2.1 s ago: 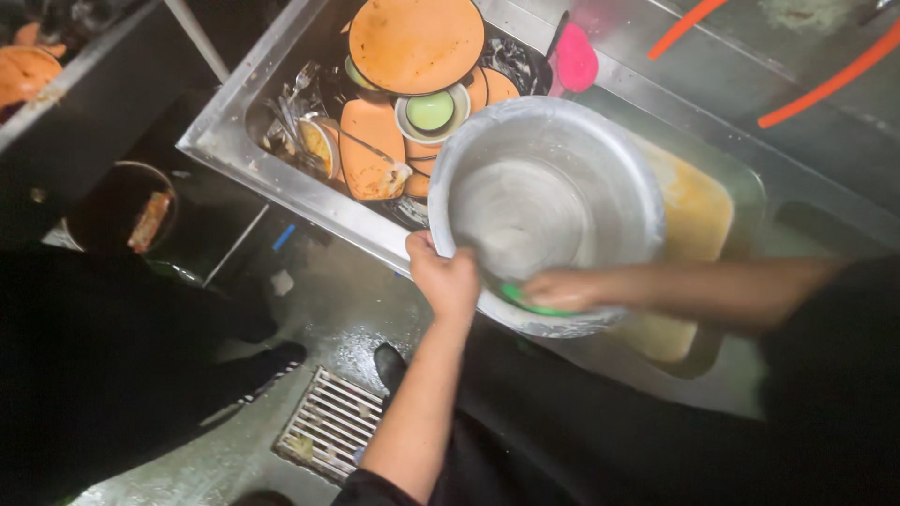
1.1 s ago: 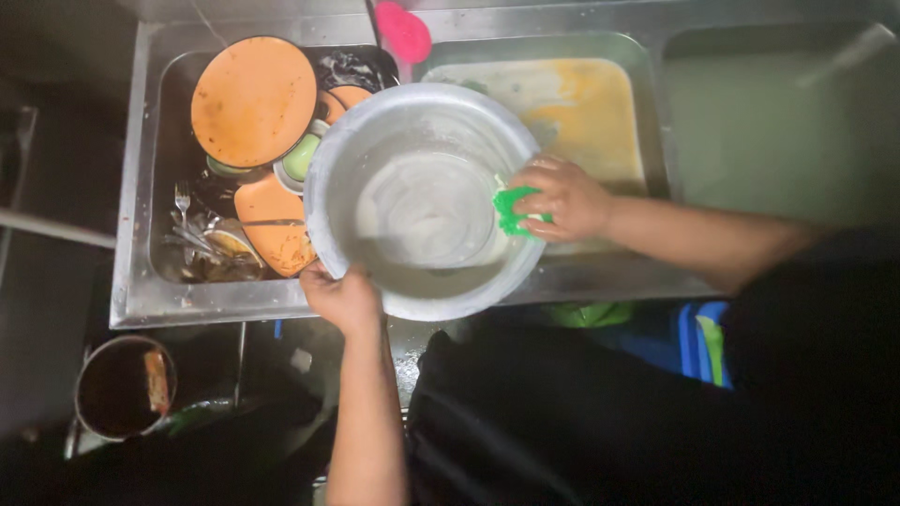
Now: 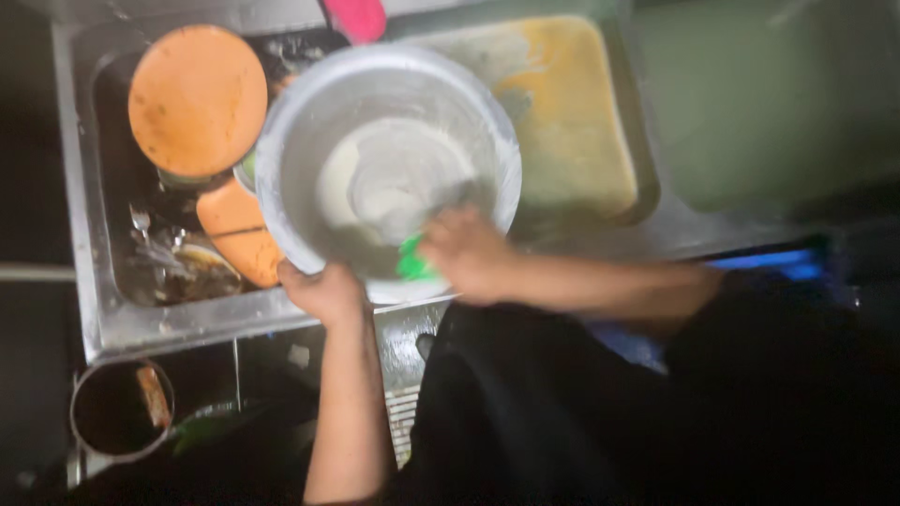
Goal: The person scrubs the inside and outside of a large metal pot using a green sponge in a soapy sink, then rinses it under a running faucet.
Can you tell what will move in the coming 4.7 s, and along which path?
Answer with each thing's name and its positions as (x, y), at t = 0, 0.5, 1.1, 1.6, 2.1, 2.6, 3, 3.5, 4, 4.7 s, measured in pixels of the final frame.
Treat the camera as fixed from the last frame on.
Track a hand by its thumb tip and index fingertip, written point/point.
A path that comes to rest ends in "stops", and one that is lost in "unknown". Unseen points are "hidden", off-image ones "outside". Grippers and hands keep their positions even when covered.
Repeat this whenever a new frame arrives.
large metal pot: (388, 174) (381, 180) (389, 175) (388, 178) (372, 187) (366, 191) (379, 184) (393, 184) (396, 138) (365, 155)
green sponge: (413, 259) (459, 216) (462, 205) (466, 232) (382, 231) (313, 50) (514, 140) (514, 190) (343, 196) hidden
left hand: (332, 255)/(303, 243) (330, 262)/(296, 249) (329, 255)/(300, 243) (322, 258)/(290, 266) (308, 263)/(288, 250) (311, 267)/(297, 265) (310, 246)/(249, 252) (478, 270)/(438, 246) (384, 207)/(379, 210) (343, 250)/(334, 251)
right hand: (448, 258)/(438, 245) (460, 234)/(445, 226) (465, 234)/(449, 222) (487, 245)/(454, 255) (348, 266)/(323, 240) (302, 75)/(300, 59) (482, 131)/(493, 122) (508, 150)/(497, 144) (391, 198)/(381, 135) (366, 113)/(357, 123)

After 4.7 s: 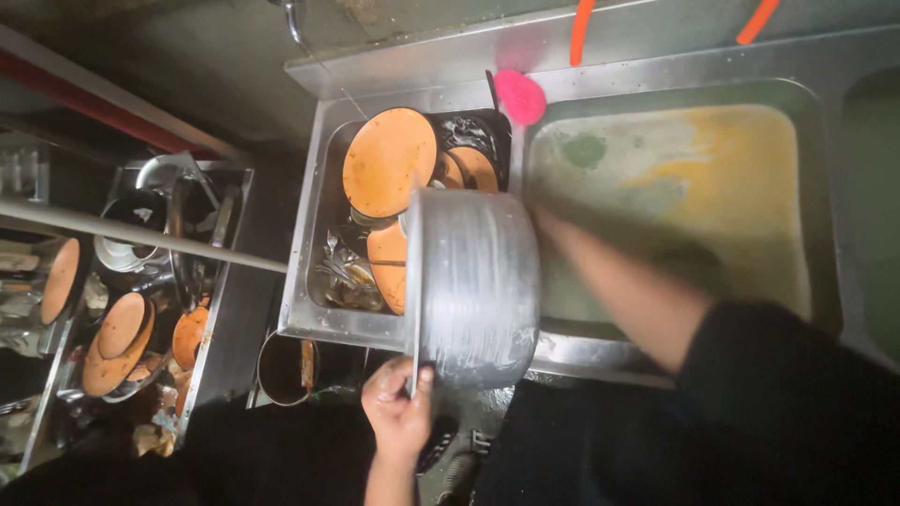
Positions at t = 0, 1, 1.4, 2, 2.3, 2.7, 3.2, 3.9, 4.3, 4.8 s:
large metal pot: (471, 288) (398, 295) (440, 284) (419, 301) (418, 298) (399, 309) (373, 267) (341, 186) stops
green sponge: hidden (596, 230) (629, 275) (653, 241) (626, 239) (516, 278) (489, 292) stops
chrome faucet knob: (231, 5) (231, 5) (231, 5) (231, 5) (231, 5) (231, 5) (231, 5) (231, 5) (171, 9) (97, 28)
left hand: (432, 368)/(425, 368) (358, 367)/(370, 366) (399, 361)/(400, 354) (377, 372)/(387, 353) (378, 368)/(386, 363) (349, 376)/(359, 366) (379, 333)/(370, 323) (409, 276)/(398, 259) (325, 74)/(354, 60) (343, 4)/outside
right hand: (500, 203)/(492, 207) (588, 220)/(586, 212) (614, 257)/(617, 241) (648, 226)/(638, 214) (610, 207)/(601, 211) (527, 299)/(526, 276) (496, 241)/(473, 224) (398, 59)/(423, 9) outside outside/(361, 12)

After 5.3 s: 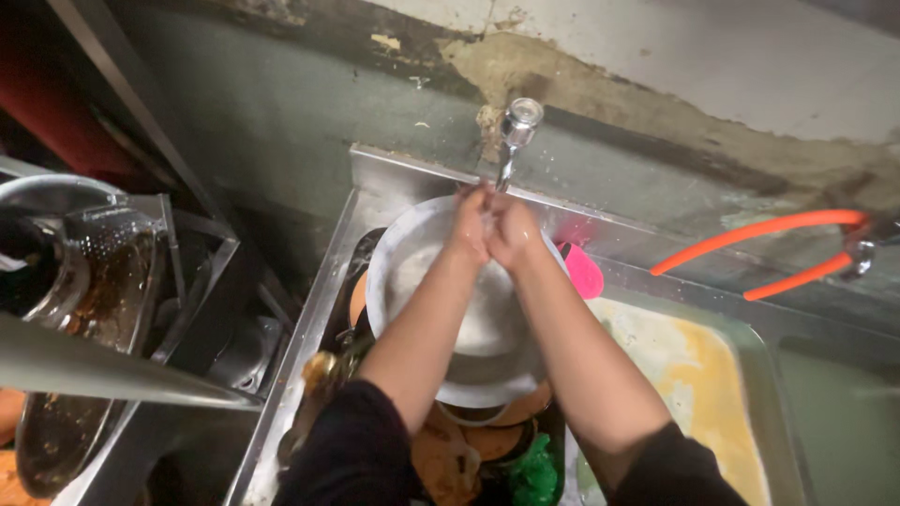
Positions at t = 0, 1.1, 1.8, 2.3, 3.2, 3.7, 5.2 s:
large metal pot: (468, 299) (513, 298) (475, 304) (442, 275) (530, 318) (548, 295) (482, 283)
left hand: (486, 194)/(496, 192) (431, 271)/(408, 265) (427, 267)/(408, 246) (374, 277)/(361, 262) (518, 358)/(530, 349) (497, 332)/(474, 308) (408, 308)/(387, 259)
right hand: (494, 191)/(481, 183) (596, 324)/(601, 314) (511, 295)/(516, 280) (490, 270)/(491, 254) (574, 336)/(585, 336) (648, 326)/(664, 320) (563, 265)/(574, 269)

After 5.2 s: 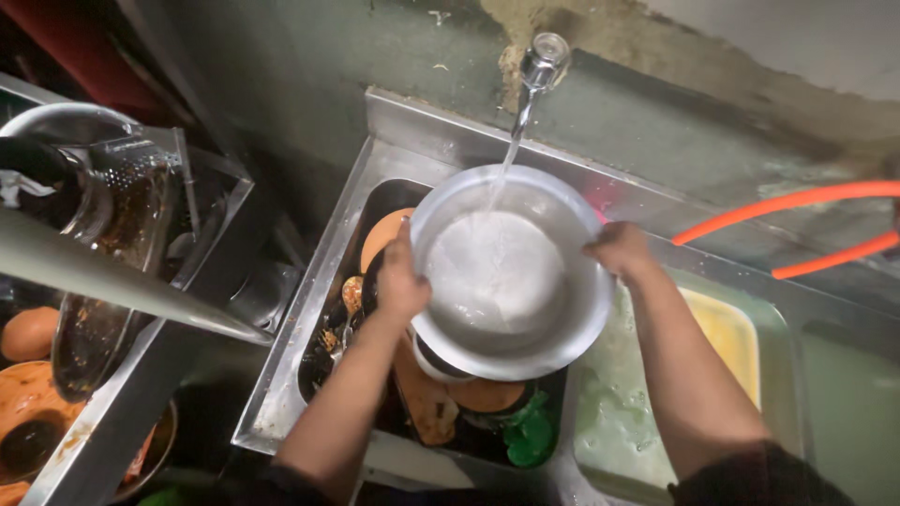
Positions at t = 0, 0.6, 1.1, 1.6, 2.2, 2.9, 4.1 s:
large metal pot: (509, 271) (557, 244) (585, 235) (581, 273) (516, 235) (480, 218) (486, 266)
left hand: (418, 279)/(399, 224) (472, 200)/(462, 173) (489, 181)/(484, 150) (498, 271)/(478, 252) (490, 282)/(487, 275) (439, 289)/(440, 284) (437, 328)/(443, 324)
right hand: (595, 250)/(606, 255) (652, 298)/(652, 302) (672, 301)/(673, 304) (618, 294)/(627, 278) (502, 242)/(493, 234) (566, 183)/(564, 177) (597, 273)/(597, 250)

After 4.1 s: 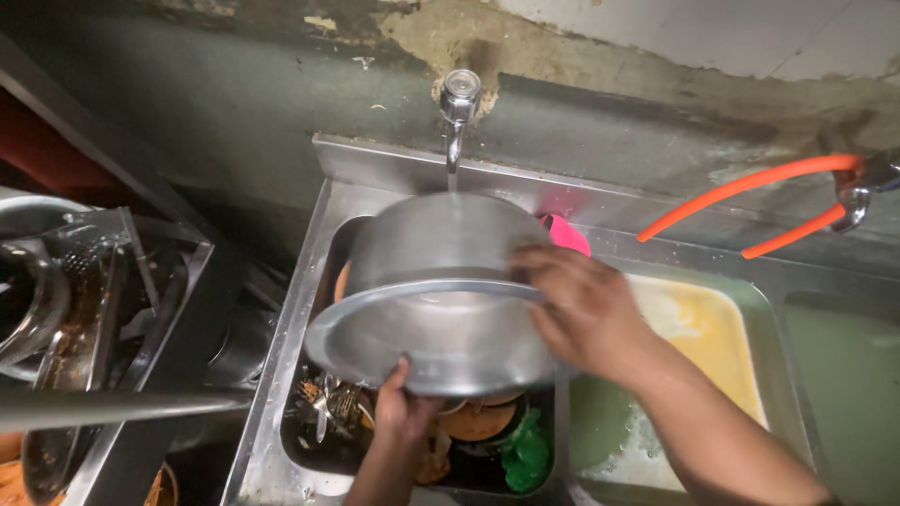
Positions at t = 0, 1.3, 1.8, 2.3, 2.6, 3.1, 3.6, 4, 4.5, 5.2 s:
large metal pot: (439, 295) (505, 243) (461, 255) (428, 253) (481, 316) (449, 293) (569, 255) (576, 229) (595, 228) (426, 242)
left hand: (402, 359)/(409, 351) (411, 219)/(413, 209) (406, 256)/(410, 234) (428, 270)/(418, 264) (465, 304)/(461, 286) (379, 296)/(384, 284) (472, 216)/(455, 213) (494, 199)/(478, 200) (512, 216)/(502, 213) (340, 240)/(340, 227)
right hand: (542, 302)/(537, 281) (593, 290)/(597, 281) (534, 285)/(541, 289) (497, 279)/(505, 254) (532, 310)/(531, 297) (531, 290)/(536, 269) (666, 265)/(673, 210) (651, 229)/(665, 174) (579, 274)/(566, 233) (505, 171)/(501, 185)

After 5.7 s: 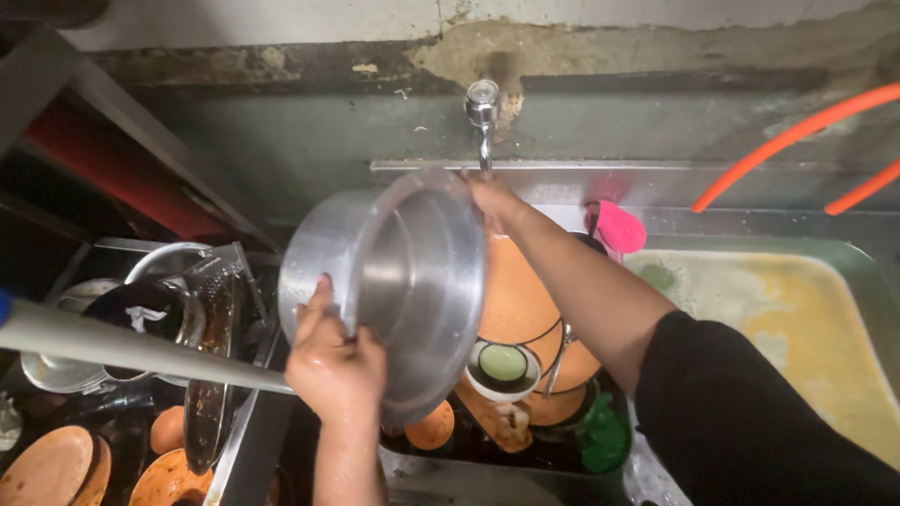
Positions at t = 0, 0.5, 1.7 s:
large metal pot: (387, 292) (520, 290) (611, 384)
left hand: (349, 330)/(349, 338) (417, 297)/(415, 287) (508, 370)/(543, 368)
right hand: (464, 182)/(462, 193) (637, 283)/(639, 252) outside

